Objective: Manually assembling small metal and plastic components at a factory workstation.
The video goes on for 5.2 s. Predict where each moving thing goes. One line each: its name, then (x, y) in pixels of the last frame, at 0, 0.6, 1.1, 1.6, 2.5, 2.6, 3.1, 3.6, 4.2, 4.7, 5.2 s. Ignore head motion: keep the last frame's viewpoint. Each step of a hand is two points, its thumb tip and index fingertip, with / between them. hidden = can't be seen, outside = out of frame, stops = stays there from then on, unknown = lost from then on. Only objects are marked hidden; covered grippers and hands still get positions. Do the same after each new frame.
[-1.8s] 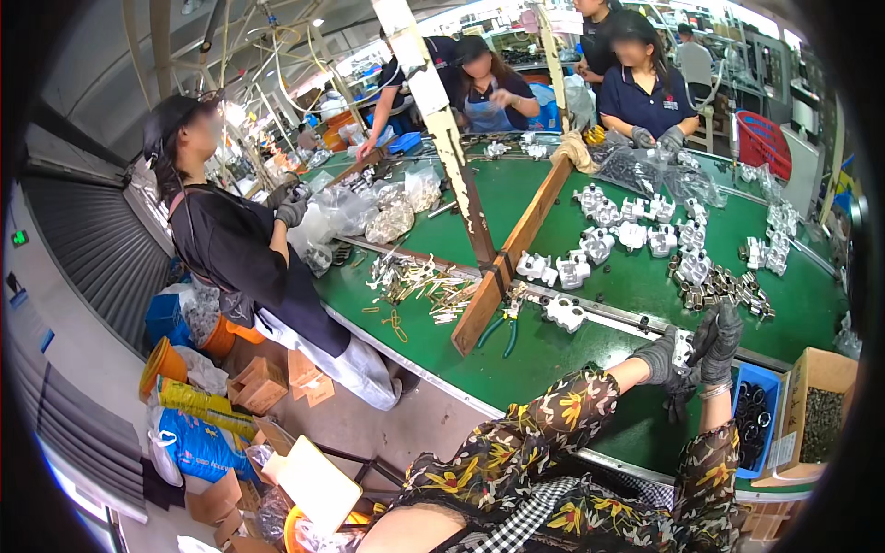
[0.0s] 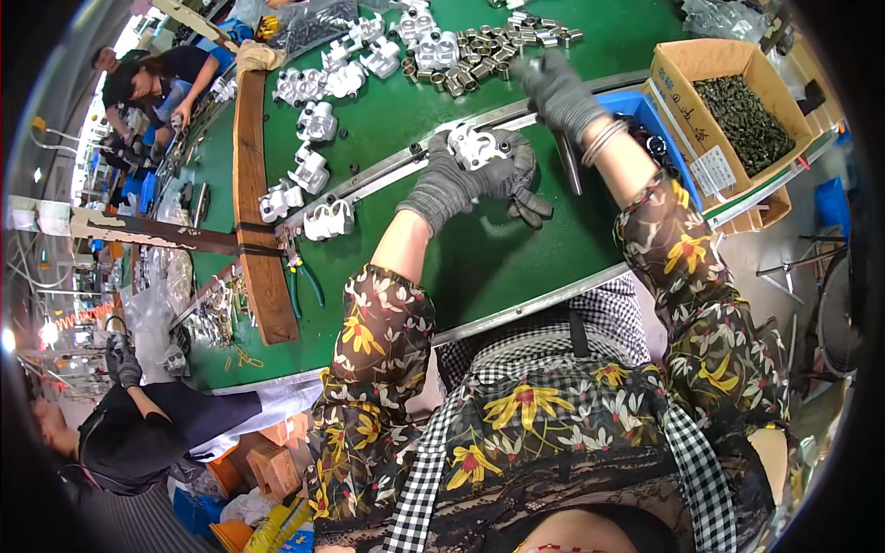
silver brake caliper body: (474, 147) (448, 148) (425, 165) (448, 139) (516, 161) (511, 162) (536, 153) (518, 175) (512, 172) (489, 157) (438, 176)
small dark metal spring clip: hidden hidden hidden hidden hidden hidden hidden hidden hidden (548, 118) (461, 143)
left hand: (520, 167)/(502, 152) (428, 162)/(446, 135) (397, 160)/(461, 129) (467, 147)/(427, 114) (503, 171)/(527, 149) (496, 179)/(532, 143) (532, 187)/(534, 134) (526, 192)/(499, 141) (511, 187)/(524, 152) (495, 176)/(523, 123) (391, 182)/(479, 120)
right hand: (520, 58)/(526, 72) (547, 175)/(542, 153) (549, 235)/(542, 208) (538, 197)/(537, 158) (566, 258)/(555, 217) (604, 254)/(596, 215) (756, 101)/(755, 96) (711, 86)/(709, 75) (757, 69)/(755, 67) (573, 126)/(560, 89) (492, 162)/(479, 114)

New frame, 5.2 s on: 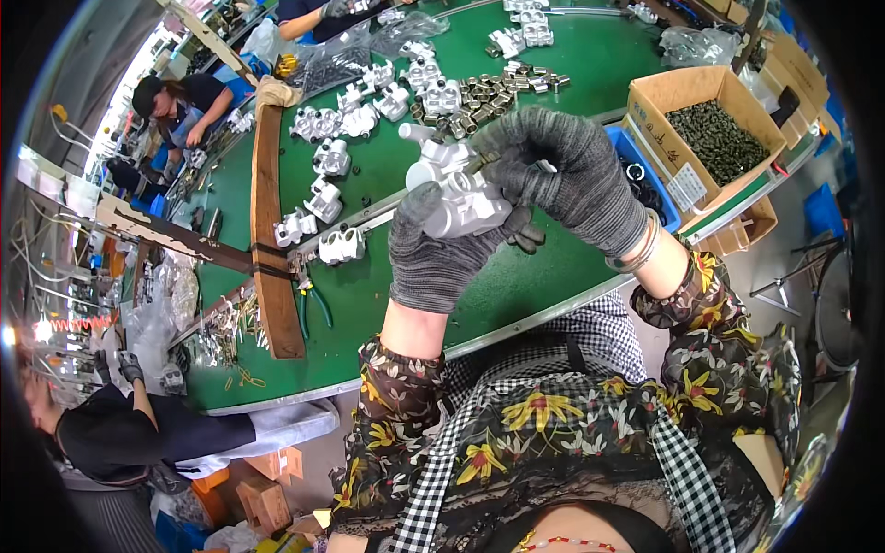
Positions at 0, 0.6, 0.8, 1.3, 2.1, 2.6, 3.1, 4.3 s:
silver brake caliper body: (454, 191) (464, 177) (463, 170) (461, 169) (452, 175) (272, 157) (226, 195) hidden
silver brake caliper body: (359, 122) (359, 122) (359, 122) (359, 122) (359, 122) (359, 122) (359, 122) (308, 111)
left hand: (419, 189)/(485, 149) (433, 167)/(499, 142) (445, 171)/(497, 133) (465, 179)/(471, 147) (469, 186)/(455, 152) (276, 148)/(281, 151) (228, 173)/(230, 196) (313, 118)/(309, 113)
right hand: (496, 180)/(486, 142) (497, 170)/(495, 148) (496, 170)/(506, 154) (509, 209)/(475, 152) (500, 157)/(522, 216) (547, 262)/(552, 269) (549, 293)/(560, 292) (530, 293)/(548, 293)

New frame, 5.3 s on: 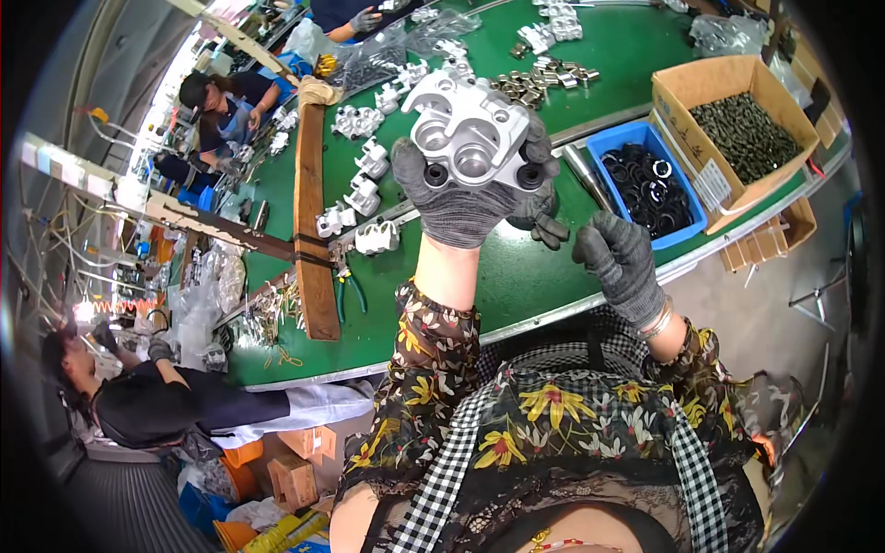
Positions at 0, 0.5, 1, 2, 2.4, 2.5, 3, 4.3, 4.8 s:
silver brake caliper body: (467, 130) (511, 121) (560, 167) (519, 190) (521, 185) (529, 179) (521, 169) (511, 178) (516, 161)
left hand: (384, 148)/(505, 96) (451, 134)/(491, 97) (503, 163)/(560, 163) (494, 175)/(504, 167) (491, 166)/(509, 167) (504, 164)/(521, 165) (513, 166)/(539, 162) (524, 177)/(519, 168) (540, 192)/(497, 160)
right hand: (583, 232)/(582, 248) (552, 177)/(546, 169) (561, 150)/(551, 134) (648, 176)/(644, 162) (636, 158)/(638, 151) (626, 145)/(626, 143) (532, 175)/(537, 165) (529, 194)/(531, 164) (519, 173)/(530, 157)

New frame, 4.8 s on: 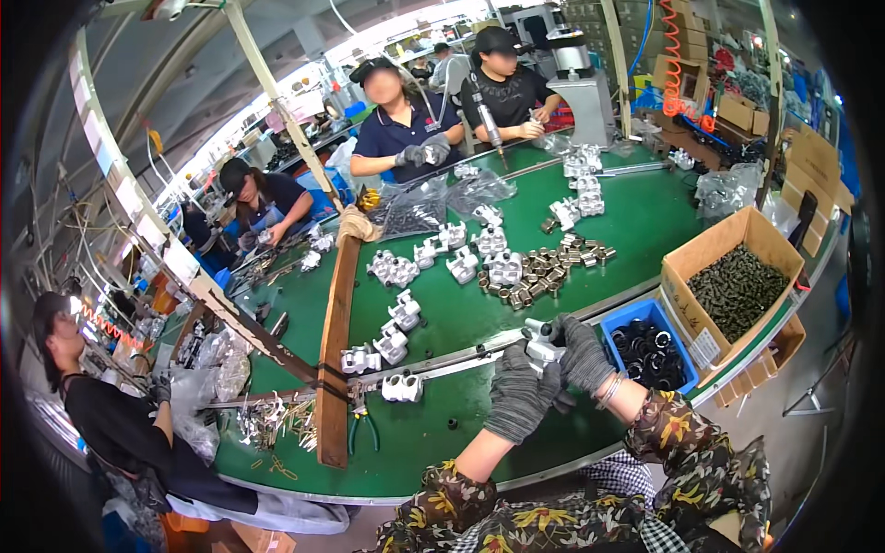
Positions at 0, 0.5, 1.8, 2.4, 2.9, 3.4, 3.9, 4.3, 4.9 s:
silver brake caliper body: (542, 347) (527, 377) (545, 375) (523, 348) (514, 331) (523, 337) (529, 338) (534, 341) (549, 348)
black rubber seal ring: hidden hidden hidden (545, 349) (521, 331) (527, 334) (533, 337) (538, 339) hidden
left hand: (554, 368)/(522, 339) (510, 355)/(528, 362) (543, 352)/(564, 353) (551, 360)/(555, 342) (539, 337)/(533, 322) (538, 341)/(539, 324) (546, 333)/(547, 327) (554, 344)/(550, 333) (566, 366)/(540, 335)
right hand: (538, 351)/(548, 337) (577, 330)/(575, 314) (645, 329)/(651, 322) (560, 367)/(571, 361) (537, 362)/(549, 353) (536, 362)/(548, 345) (542, 360)/(557, 350) (551, 361)/(567, 351) (555, 370)/(571, 341)

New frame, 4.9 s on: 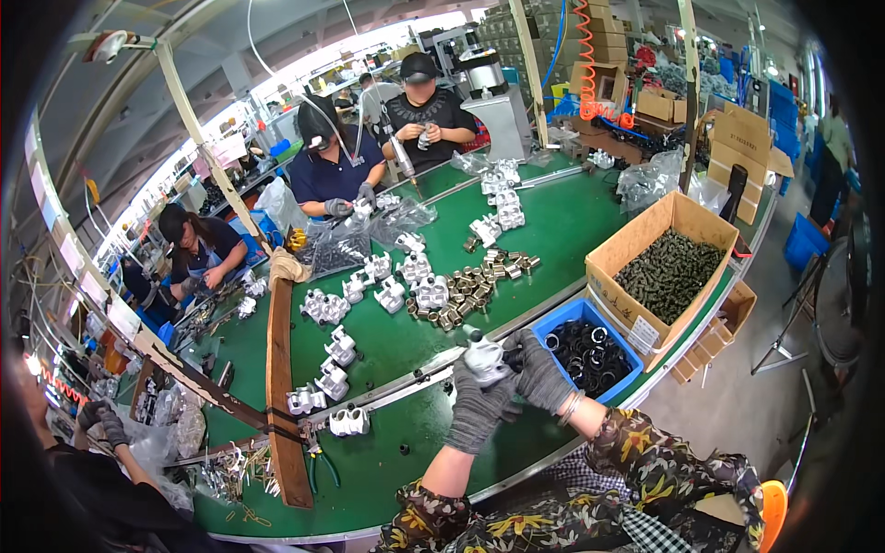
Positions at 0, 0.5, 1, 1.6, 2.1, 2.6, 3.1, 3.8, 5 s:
silver brake caliper body: (485, 359) (478, 380) (460, 383) (471, 383) (477, 383) (477, 384) (471, 377) (460, 373) (459, 376)
shiny metal piston: hidden hidden hidden hidden hidden hidden (471, 306) (463, 357) (460, 366)
shiny metal piston: hidden hidden hidden hidden (451, 322) (436, 332) (407, 334) (371, 355) (371, 355)
left hand: (506, 373)/(476, 348) (505, 387)/(476, 372) (482, 382)/(461, 372) (493, 391)/(458, 365) (498, 396)/(457, 361) (498, 397)/(454, 362) (493, 391)/(450, 356) (472, 372)/(467, 357) (443, 362)/(471, 357)
right hand: (495, 379)/(506, 349) (492, 395)/(487, 363) (472, 393)/(472, 375) (484, 315)/(488, 310) (484, 298)/(477, 288) (472, 307)/(472, 302) (479, 313)/(474, 304) (484, 375)/(474, 368) (507, 344)/(502, 325)

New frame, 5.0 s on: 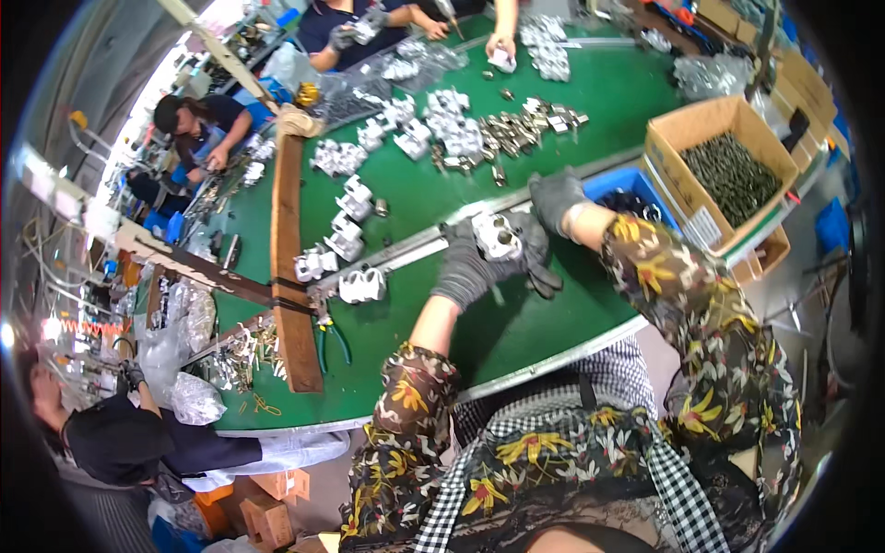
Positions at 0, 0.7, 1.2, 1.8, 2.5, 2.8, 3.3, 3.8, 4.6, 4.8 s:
tapered steel punch: hidden (548, 185) (504, 205) (501, 216) (511, 198) (505, 200) (494, 204) (505, 204) (510, 172) hidden
shiny metal piston: (505, 239) (511, 238) (508, 237) (514, 236) (523, 234) (518, 235) (509, 237) (513, 235) (524, 234) (509, 235)
left hand: (479, 217)/(510, 215) (488, 211)/(517, 213) (520, 236)/(512, 222) (510, 227)/(510, 216) (531, 258)/(511, 223) (516, 223)/(513, 214) (520, 249)/(489, 210) (533, 253)/(506, 216) (534, 246)/(509, 218) (531, 256)/(499, 213)
right hand: (551, 206)/(546, 184) (547, 93)/(541, 112) (461, 130)/(464, 152) (456, 144)/(459, 168) (481, 135)/(474, 147) (478, 148)/(474, 173) (451, 124)/(451, 151) (473, 136)/(469, 163) (475, 145)/(479, 159) (462, 154)/(465, 174)

